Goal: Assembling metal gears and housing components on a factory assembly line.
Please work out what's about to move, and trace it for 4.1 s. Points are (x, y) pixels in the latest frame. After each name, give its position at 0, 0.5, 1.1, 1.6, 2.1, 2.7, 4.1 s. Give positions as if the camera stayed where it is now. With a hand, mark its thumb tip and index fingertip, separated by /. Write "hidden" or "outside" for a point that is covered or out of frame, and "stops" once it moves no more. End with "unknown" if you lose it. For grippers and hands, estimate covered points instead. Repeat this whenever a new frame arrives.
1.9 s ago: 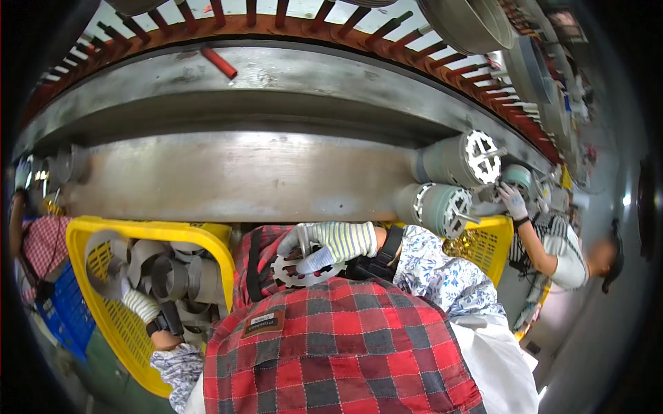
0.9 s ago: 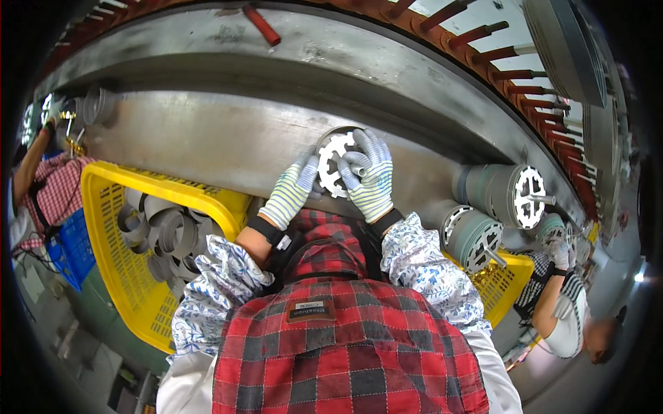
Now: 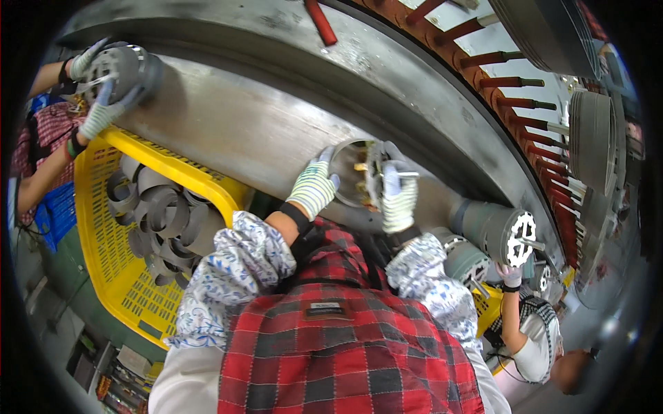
gray cylindrical housing ring: (354, 173) (357, 168) (317, 172) (321, 172) (323, 170) (313, 197) (432, 203)
toothed metal disc with shaft: (377, 176) (401, 199) (322, 183) (321, 174) (322, 170) (342, 205) (447, 210)
left hand: (336, 175)/(328, 148) (349, 193)/(355, 200) (273, 155)/(295, 150) (300, 174)/(297, 155) (298, 176)/(295, 157) (292, 160)/(305, 138) (363, 179)/(359, 169)
right hand: (388, 164)/(383, 156) (420, 190)/(412, 182) (324, 184)/(331, 175) (319, 176)/(327, 168) (321, 176)/(327, 163) (370, 205)/(369, 190) (474, 301)/(488, 294)

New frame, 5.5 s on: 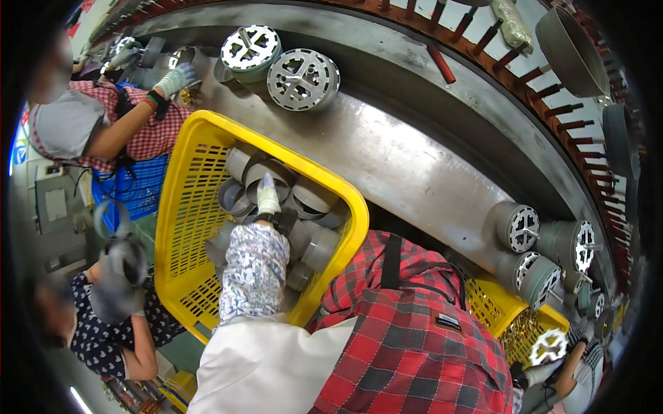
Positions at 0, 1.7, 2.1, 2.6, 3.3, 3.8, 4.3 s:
gray cylindrical housing ring: hidden (264, 179) (436, 192) (426, 201) (430, 203) (409, 185) (577, 259)
toothed metal disc with shaft: (548, 348) (479, 293) (463, 222) (432, 202) (432, 202) (412, 181) (574, 275)
left hand: (264, 173)/(270, 176) (234, 183)/(239, 171) (423, 160)/(434, 174) (421, 175)/(426, 172) (434, 195)/(425, 177) (418, 183)/(417, 170) (384, 149)/(383, 132)
right hand: (571, 346)/(577, 331) (506, 270)/(485, 267) (501, 212)/(498, 198) (457, 189)/(459, 179) (452, 189)/(456, 178) (438, 190)/(445, 177) (592, 306)/(595, 303)

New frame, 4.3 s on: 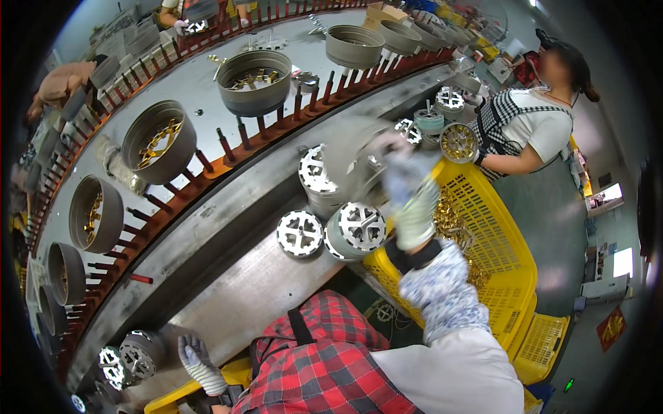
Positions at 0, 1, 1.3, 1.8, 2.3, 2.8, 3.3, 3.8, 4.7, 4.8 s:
gray cylindrical housing ring: (357, 160) (381, 205) stops
toothed metal disc with shaft: (375, 166) (366, 182) stops
gray cylindrical housing ring: hidden hidden hidden hidden (221, 399) (196, 331) (220, 302) (233, 297) (297, 210) (319, 191)
toothed metal disc with shaft: hidden hidden hidden hidden (395, 252) (264, 335) (225, 304) (232, 296) (298, 219) (320, 200)
left hand: (187, 347)/(181, 336) outside outside (234, 398)/(233, 396) (214, 404)/(211, 404) (227, 343)/(222, 342) (216, 315)/(209, 309) (235, 308)/(222, 302) (207, 332)/(207, 323) (205, 335)/(205, 326)
right hand: (385, 178)/(386, 169) (412, 240)/(416, 238) (392, 247)/(390, 238) (428, 226)/(428, 211) (418, 220)/(399, 203) (286, 334)/(272, 329) (225, 295)/(218, 288) (229, 297)/(225, 290) (318, 218)/(314, 207) (342, 201)/(339, 189)

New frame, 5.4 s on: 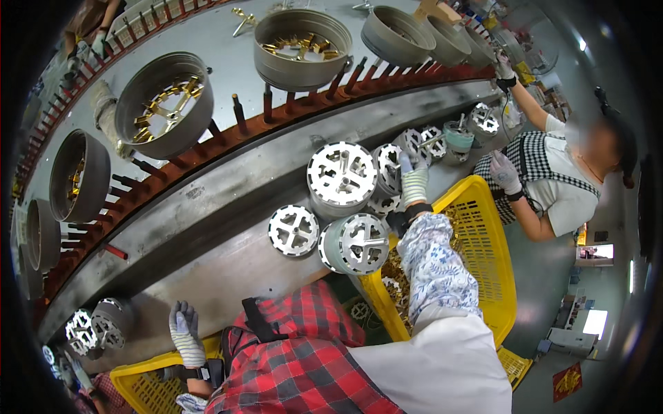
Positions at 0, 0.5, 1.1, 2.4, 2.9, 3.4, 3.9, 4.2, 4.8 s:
greenish-gray housing ring: hidden hidden hidden (190, 375) (168, 325) (225, 271) (225, 292) (218, 286) (223, 284)
toothed metal disc with shaft: hidden hidden hidden (347, 288) (322, 304) (296, 274) (271, 282) (253, 270) (249, 270)
left hand: (177, 314)/(176, 302) (150, 386)/(145, 380) (172, 404)/(168, 401) (188, 386)/(178, 384) (158, 326)/(144, 309) (202, 298)/(193, 287) (225, 310)/(216, 288) (207, 295)/(204, 275) (220, 295)/(207, 282)
right hand: (402, 154)/(403, 154) (423, 238)/(428, 242) (387, 238)/(396, 226) (271, 346)/(272, 334) (252, 335)/(247, 310) (260, 283)/(261, 282) (230, 293)/(235, 296) (213, 287)/(214, 279) (212, 287)/(213, 280)

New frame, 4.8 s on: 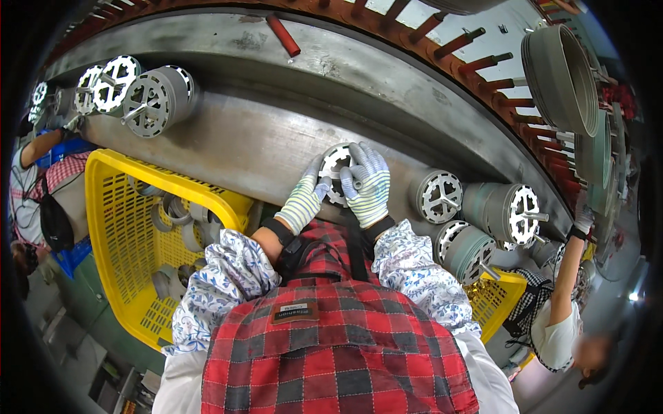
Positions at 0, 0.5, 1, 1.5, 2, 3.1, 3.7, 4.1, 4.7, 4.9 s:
greenish-gray housing ring: (342, 176) (344, 175) (347, 174) (440, 205) (532, 239) hidden (521, 233) stops
toothed metal disc with shaft: (343, 175) (345, 176) (345, 173) (404, 198) (540, 246) hidden (530, 226) stops
gray cylindrical housing ring: hidden hidden hidden hidden hidden hidden (171, 210) (146, 207) (360, 180) (347, 174)
toothed metal disc with shaft: hidden hidden hidden hidden hidden hidden hidden hidden (427, 299) (478, 319)
left hand: (326, 180)/(320, 155) (328, 176)/(322, 153) (325, 174)/(321, 155) (296, 162)/(296, 146) (263, 161)/(263, 146) (216, 201)/(204, 193) (150, 195)/(150, 188) (157, 190)/(158, 166) (330, 141)/(331, 144) (325, 136)/(323, 122)
right hand: (343, 173)/(347, 167) (346, 169)/(351, 167) (348, 169)/(352, 153) (418, 223)/(437, 211) (551, 242)/(539, 243) (559, 318)/(565, 310) (433, 298)/(429, 298) (399, 290)/(396, 291) (438, 304)/(436, 302) (475, 330)/(481, 331)

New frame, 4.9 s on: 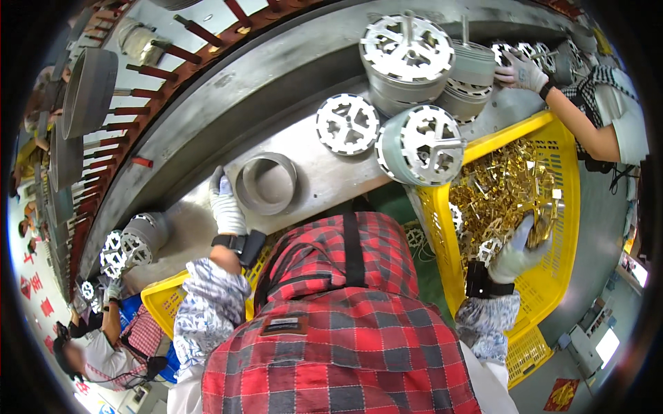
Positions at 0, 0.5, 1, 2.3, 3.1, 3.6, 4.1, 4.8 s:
gray cylindrical housing ring: (266, 183) (266, 183) (267, 189) (443, 101) (493, 93) stops
toothed metal disc with shaft: (530, 202) (270, 215) (262, 193) (519, 151) (499, 88) stops
left hand: (223, 177)/(221, 168) (239, 223)/(238, 197) (258, 208)/(244, 192) (187, 234)/(187, 220) (184, 294)/(179, 285) (182, 306)/(176, 300) (232, 325)/(227, 321) (251, 298)/(246, 296)
right hand: (525, 222)/(536, 217) (281, 242)/(268, 194) (255, 185)/(246, 171) (524, 125)/(516, 93) (553, 110)/(554, 109) (414, 176)/(417, 171) (475, 178)/(478, 175) (298, 173)/(303, 139)

